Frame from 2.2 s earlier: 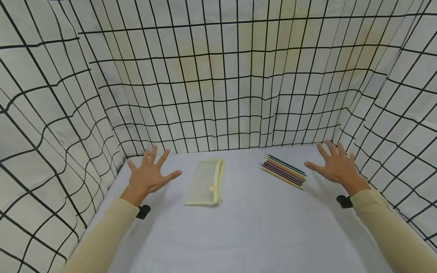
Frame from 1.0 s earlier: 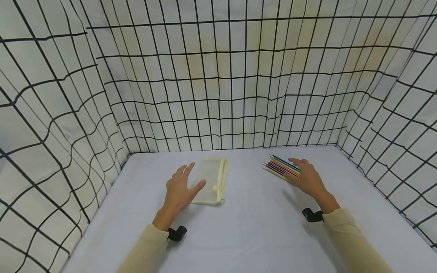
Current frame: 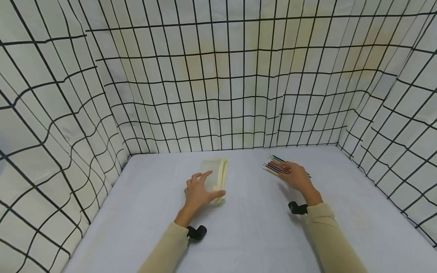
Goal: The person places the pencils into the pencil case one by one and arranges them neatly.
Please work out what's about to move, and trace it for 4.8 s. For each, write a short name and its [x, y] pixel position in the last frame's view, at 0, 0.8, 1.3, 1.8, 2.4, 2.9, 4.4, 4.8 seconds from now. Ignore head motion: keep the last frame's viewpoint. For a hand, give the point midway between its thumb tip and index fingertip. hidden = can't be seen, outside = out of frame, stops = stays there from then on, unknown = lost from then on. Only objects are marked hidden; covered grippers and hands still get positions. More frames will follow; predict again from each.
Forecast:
yellow pencil: [284, 178] [284, 178] [283, 179] [281, 180] [274, 178] [265, 182] [230, 183] [225, 183]
right hand: [270, 170] [272, 175] [271, 176] [269, 175] [261, 173] [254, 172] [221, 172] [217, 170]

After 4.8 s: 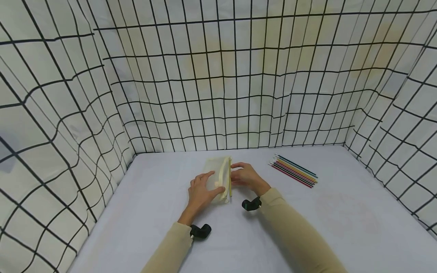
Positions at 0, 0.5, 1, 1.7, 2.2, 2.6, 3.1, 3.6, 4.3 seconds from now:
right hand: [222, 170] [219, 169] [217, 171] [237, 168] [259, 166] [268, 168] [274, 169] [278, 171] [277, 173]

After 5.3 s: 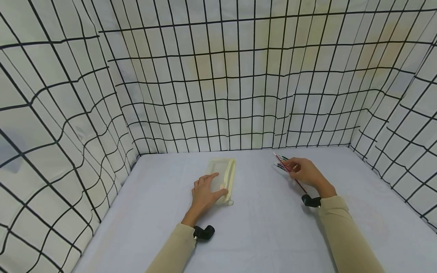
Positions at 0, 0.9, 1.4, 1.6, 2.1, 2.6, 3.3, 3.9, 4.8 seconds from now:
red pencil: [291, 174] [280, 172] [272, 175] [268, 177] [261, 179] [249, 182] [235, 181] [231, 182] hidden
right hand: [278, 169] [269, 165] [261, 167] [258, 168] [252, 170] [240, 174] [227, 173] stops

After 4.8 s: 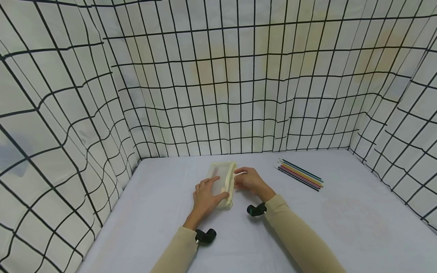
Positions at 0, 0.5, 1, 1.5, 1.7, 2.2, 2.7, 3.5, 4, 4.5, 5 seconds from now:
black pencil: [298, 180] [298, 180] [298, 180] [298, 180] [298, 180] [298, 180] [298, 180] [296, 181] [296, 182] [294, 178] [289, 175]
right hand: [226, 176] [242, 171] [257, 167] [270, 169] [273, 169] [280, 172] [283, 174] [283, 177] [283, 178] [280, 173] [276, 171]

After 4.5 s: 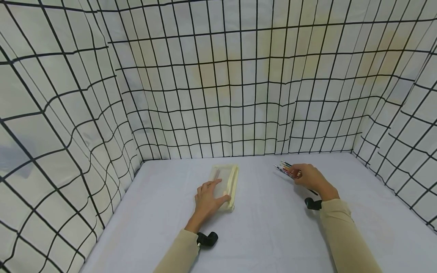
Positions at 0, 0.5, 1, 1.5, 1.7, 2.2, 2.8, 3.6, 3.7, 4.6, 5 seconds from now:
black pencil: [296, 180] [292, 178] [286, 175] [280, 177] [278, 177] [272, 178] [263, 182] [245, 190] [243, 190] [233, 188] hidden
right hand: [282, 176] [278, 173] [273, 170] [267, 169] [266, 169] [261, 171] [254, 174] [237, 183] [235, 182] [225, 179] [225, 180]

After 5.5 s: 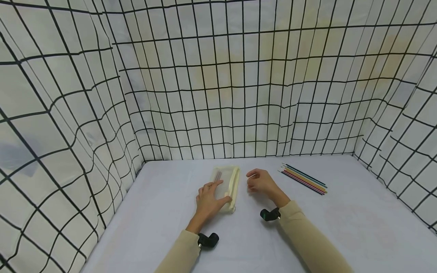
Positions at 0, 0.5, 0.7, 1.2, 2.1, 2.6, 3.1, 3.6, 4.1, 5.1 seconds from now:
dark purple pencil: [302, 183] [302, 183] [302, 183] [302, 183] [302, 183] [302, 183] [301, 182] [301, 184] [300, 184] [291, 179]
right hand: [239, 179] [259, 175] [264, 174] [274, 174] [287, 177] [288, 178] [288, 178] [287, 179] [287, 180] [278, 173]

